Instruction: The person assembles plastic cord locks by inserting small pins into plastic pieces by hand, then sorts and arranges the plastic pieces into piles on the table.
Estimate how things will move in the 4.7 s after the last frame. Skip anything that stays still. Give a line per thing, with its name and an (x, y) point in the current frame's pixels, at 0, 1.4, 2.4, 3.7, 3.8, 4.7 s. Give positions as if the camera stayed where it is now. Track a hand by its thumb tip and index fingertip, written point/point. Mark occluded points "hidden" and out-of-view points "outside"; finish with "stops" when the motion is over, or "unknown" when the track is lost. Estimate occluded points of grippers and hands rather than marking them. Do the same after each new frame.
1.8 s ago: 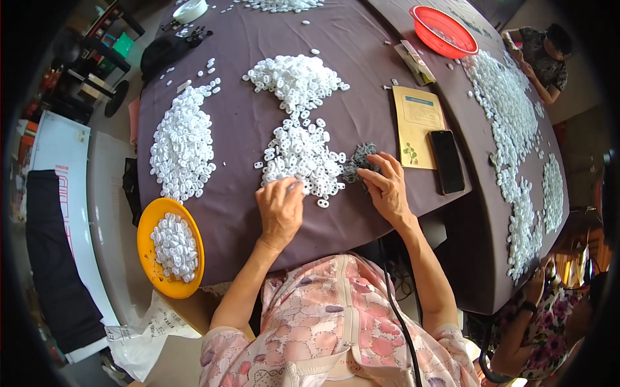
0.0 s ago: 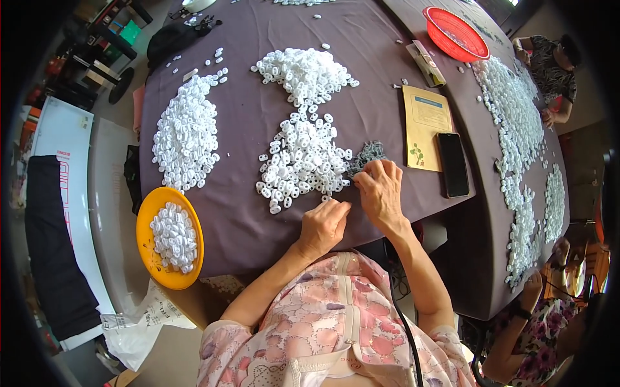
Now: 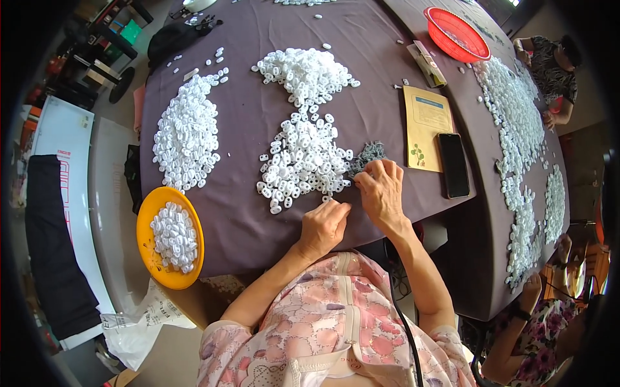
white oval plastic cord lock piece: (325, 198) hidden (263, 154) (361, 198) (360, 197) (350, 211)
small gray pin: hidden hidden hidden (367, 197) (366, 197) (354, 210)
left hand: (346, 210)/(348, 206) (377, 168)/(373, 166) (262, 156)/(261, 155) (362, 196)/(363, 197) (361, 196)/(363, 196) (351, 212)/(353, 210)
right hand: (361, 183)/(360, 179) (389, 175)/(389, 171) (392, 188)/(390, 185) (371, 199)/(372, 195) (370, 201)/(372, 195) (358, 213)/(360, 205)

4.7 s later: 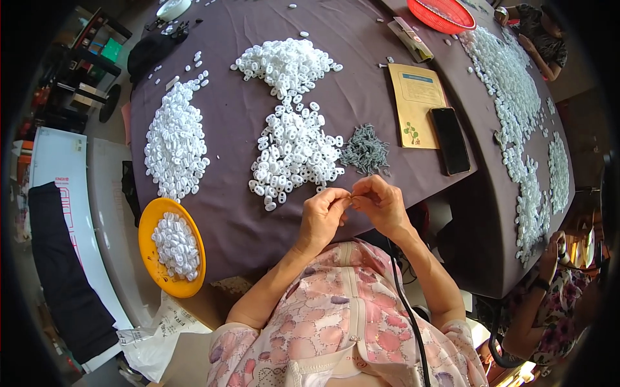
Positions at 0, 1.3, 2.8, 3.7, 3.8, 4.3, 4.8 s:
white oval plastic cord lock piece: (348, 198) hidden (338, 179) (343, 182) (343, 180) (340, 179) (344, 174)
white oval plastic cord lock half: hidden (303, 156) (349, 172) (349, 177) (348, 176) (343, 177) (347, 173)
left hand: (348, 200)/(351, 198) (319, 193)/(319, 192) (335, 177)/(337, 174) (343, 184)/(342, 183) (344, 183)/(343, 183) (343, 179)/(344, 182) (339, 172)/(343, 175)
right hand: (355, 200)/(356, 191) (309, 161)/(307, 152) (350, 176)/(346, 163) (352, 179)/(345, 169) (351, 179)/(345, 170) (346, 182)/(346, 176) (346, 183)/(346, 165)

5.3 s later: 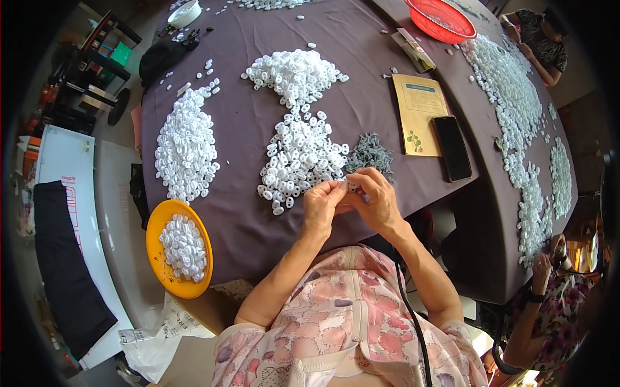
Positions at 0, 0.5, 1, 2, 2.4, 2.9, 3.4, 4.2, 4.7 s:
white oval plastic cord lock piece: (349, 185) (346, 190) (346, 191) (267, 223) (263, 221) stops
left hand: (342, 181)/(347, 185) (344, 187)/(350, 192) (343, 190)/(348, 197) (264, 217)/(267, 223) (262, 209)/(259, 212) (328, 203)/(329, 194) (312, 177)/(307, 171) (335, 182)/(340, 179) (336, 186)/(340, 183)
right hand: (350, 193)/(350, 177) (349, 200)/(348, 187) (349, 201)/(348, 189) (371, 182)/(370, 180) (367, 179)/(369, 178) (374, 186)/(375, 183) (376, 186)/(377, 184) (347, 184)/(348, 182) (346, 187)/(348, 185)

